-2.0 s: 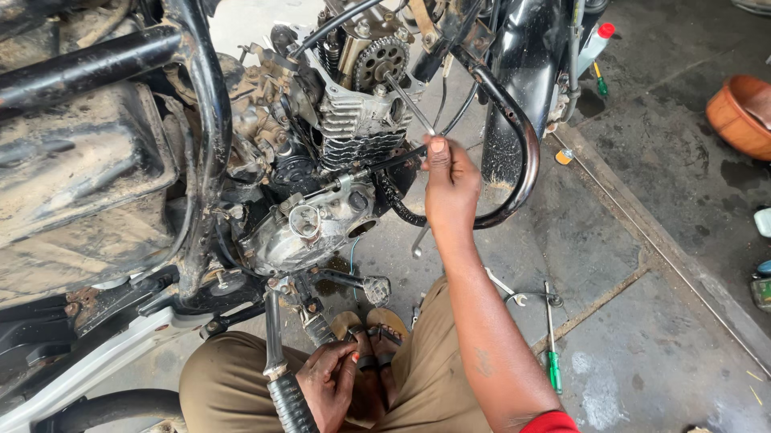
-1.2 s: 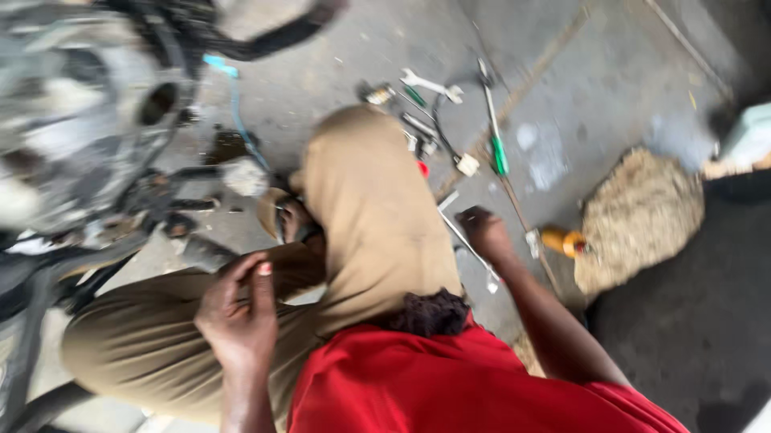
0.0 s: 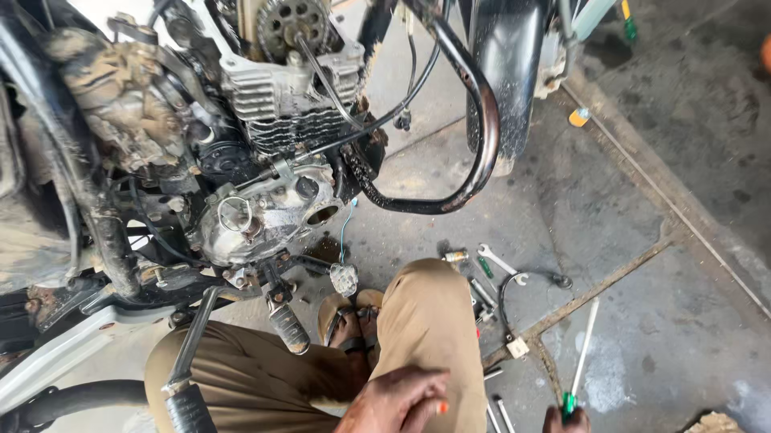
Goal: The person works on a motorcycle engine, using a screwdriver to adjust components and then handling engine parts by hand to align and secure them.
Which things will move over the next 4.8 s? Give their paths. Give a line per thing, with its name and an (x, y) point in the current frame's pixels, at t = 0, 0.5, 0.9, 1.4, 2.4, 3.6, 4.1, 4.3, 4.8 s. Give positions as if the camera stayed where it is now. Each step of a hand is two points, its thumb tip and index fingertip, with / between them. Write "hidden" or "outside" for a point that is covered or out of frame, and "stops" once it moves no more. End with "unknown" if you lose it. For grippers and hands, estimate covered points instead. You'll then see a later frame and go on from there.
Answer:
long green-handled screwdriver: (576, 379) (492, 361) (463, 175) (419, 152) (388, 174) (356, 191) (344, 182) (277, 210) (318, 194)
L-shaped metal Allen key: (331, 91) (331, 91) (302, 64) (313, 81) (310, 85) (313, 77) (325, 91) (322, 86) (384, 128)
left hand: (440, 399)/(446, 372) (367, 250)/(400, 249) (325, 90)/(329, 85) (336, 80)/(353, 106) (332, 89)/(345, 105) (344, 92)/(349, 98) (352, 103)/(361, 106) (355, 105)/(360, 104) (371, 112)/(383, 104)
right hand: (549, 400)/(563, 391) (531, 394)/(538, 370) (489, 256)/(514, 204) (447, 208)/(456, 160) (426, 215)/(421, 174) (389, 260)/(381, 211) (342, 247)/(343, 196) (265, 282)/(283, 220) (302, 270)/(306, 208)

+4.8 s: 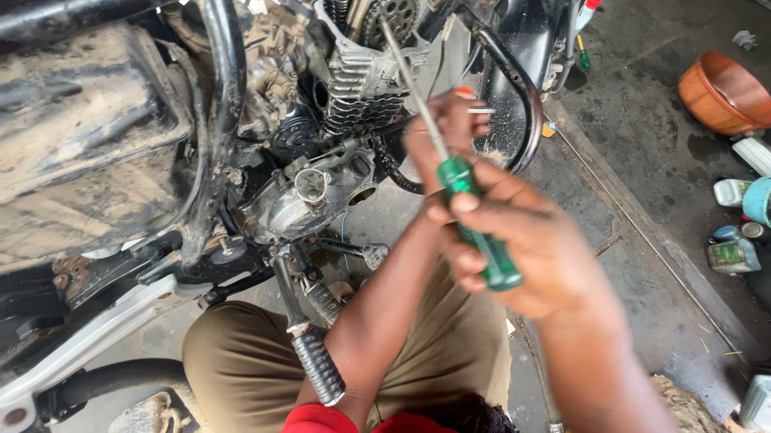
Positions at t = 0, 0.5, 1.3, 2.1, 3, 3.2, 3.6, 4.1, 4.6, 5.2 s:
long green-handled screwdriver: (443, 154) (380, 155) (415, 168) (439, 160) (380, 151) (391, 157) (392, 156) (394, 152) (408, 141) (396, 141)
L-shaped metal Allen key: (477, 111) (365, 216) (388, 331) hidden hidden hidden (503, 176) hidden hidden hidden
left hand: (463, 97)/(464, 93) (363, 244)/(371, 257) (366, 348)/(367, 341) (381, 30)/(389, 17) (408, 44)/(417, 32) (478, 116)/(493, 109) (510, 143)/(511, 154) (483, 174)/(502, 169) (480, 155)/(506, 139) (465, 162)/(488, 149)
right hand: (468, 204)/(443, 162) (369, 221)/(391, 167) (414, 206)/(413, 159) (498, 195)/(472, 167) (411, 194)/(414, 155) (455, 184)/(437, 152) (464, 179)/(436, 182) (434, 215)/(425, 215) (450, 204)/(446, 175) (435, 207)/(438, 180)

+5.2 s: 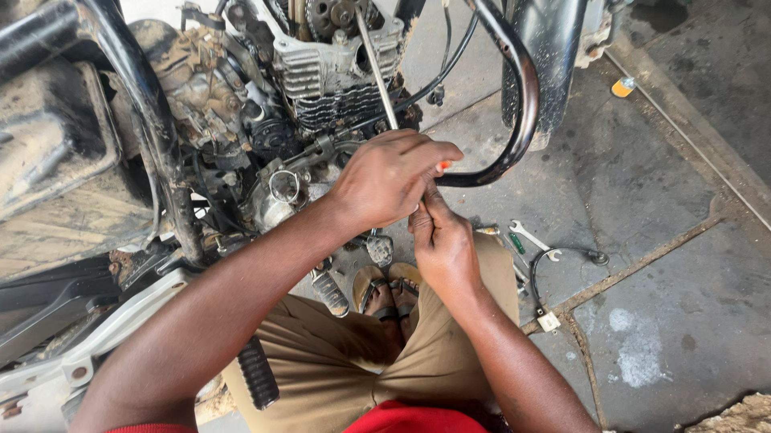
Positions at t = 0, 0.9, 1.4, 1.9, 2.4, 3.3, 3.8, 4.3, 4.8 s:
long green-handled screwdriver: (395, 126) (391, 109) (381, 104) (359, 111) (360, 128) (409, 397) stops
left hand: (434, 165)/(457, 149) (455, 170)/(458, 150) (457, 163)/(467, 148) (444, 179)/(463, 155) (434, 168)/(446, 156) (307, 11)/(297, 44) outside/(322, 25) (296, 32)/(302, 37) (298, 31)/(311, 37)
right hand: (417, 209)/(424, 175) (425, 197)/(435, 169) (430, 203)/(439, 171) (412, 216)/(405, 220) (394, 223)/(393, 213) (417, 146)/(416, 138) (357, 21)/(366, 31) (381, 26)/(388, 42) (388, 29)/(389, 59)

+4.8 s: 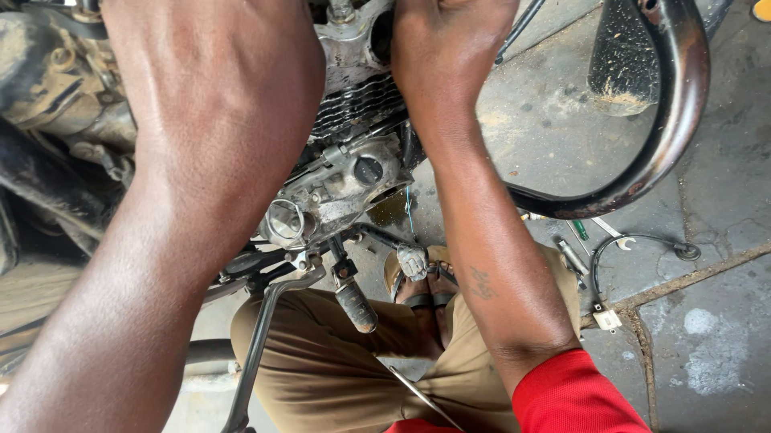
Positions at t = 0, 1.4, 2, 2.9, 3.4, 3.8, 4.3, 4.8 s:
long green-handled screwdriver: (434, 405) (515, 402) (508, 190) (525, 196) (450, 200) (400, 203) (347, 206) (513, 260)
left hand: (239, 7)/(265, 14) outside outside outside (101, 432)/(121, 426) (101, 430)/(122, 421) outside outside/(111, 432)
right hand: outside/(414, 21) outside (525, 419)/(558, 362) (533, 426)/(507, 385) unknown

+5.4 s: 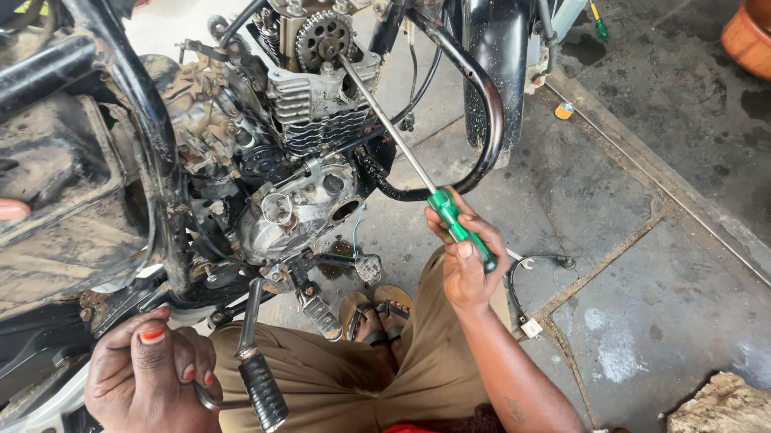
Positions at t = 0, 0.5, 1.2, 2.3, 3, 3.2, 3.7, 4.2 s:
long green-handled screwdriver: (422, 174) (395, 173) (383, 169) (390, 178) (392, 182) (390, 182) (385, 180) (383, 181)
L-shaped metal Allen key: (212, 403) (218, 393) (235, 389) (241, 381) (246, 372) stops
left hand: (144, 329)/(168, 328) (160, 318)/(181, 315) (213, 309)/(223, 302) (217, 314)/(228, 311) (207, 308)/(215, 300) (212, 300)/(225, 298) (201, 298)/(210, 298) (207, 302)/(218, 300)
right hand: (466, 246)/(464, 218) (398, 270)/(409, 209) (392, 231)/(408, 192) (396, 235)/(405, 196) (398, 224)/(407, 189) (395, 224)/(406, 189) (391, 222)/(401, 187) (386, 224)/(397, 188)

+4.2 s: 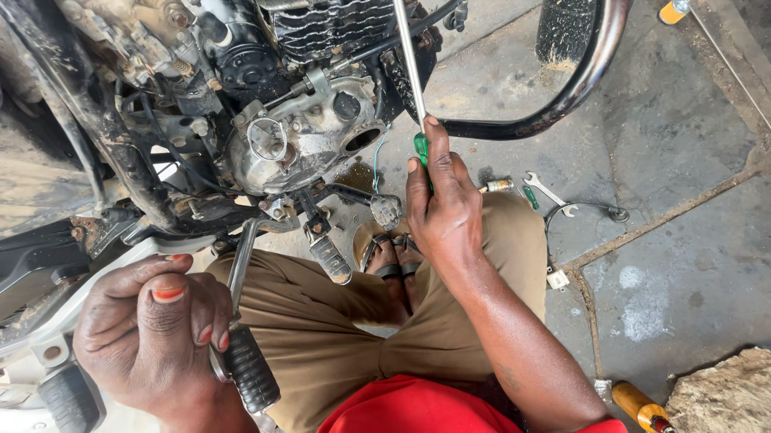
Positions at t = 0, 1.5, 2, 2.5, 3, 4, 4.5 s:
long green-handled screwdriver: (419, 106) (406, 83) outside (407, 6) (415, 8) stops
L-shaped metal Allen key: (217, 364) (301, 105) (329, 78) (294, 34) (298, 28) (285, 32) (285, 48)
left hand: (159, 281)/(183, 270) outside outside outside outside outside outside
right hand: (416, 166)/(438, 119) outside outside outside outside outside outside

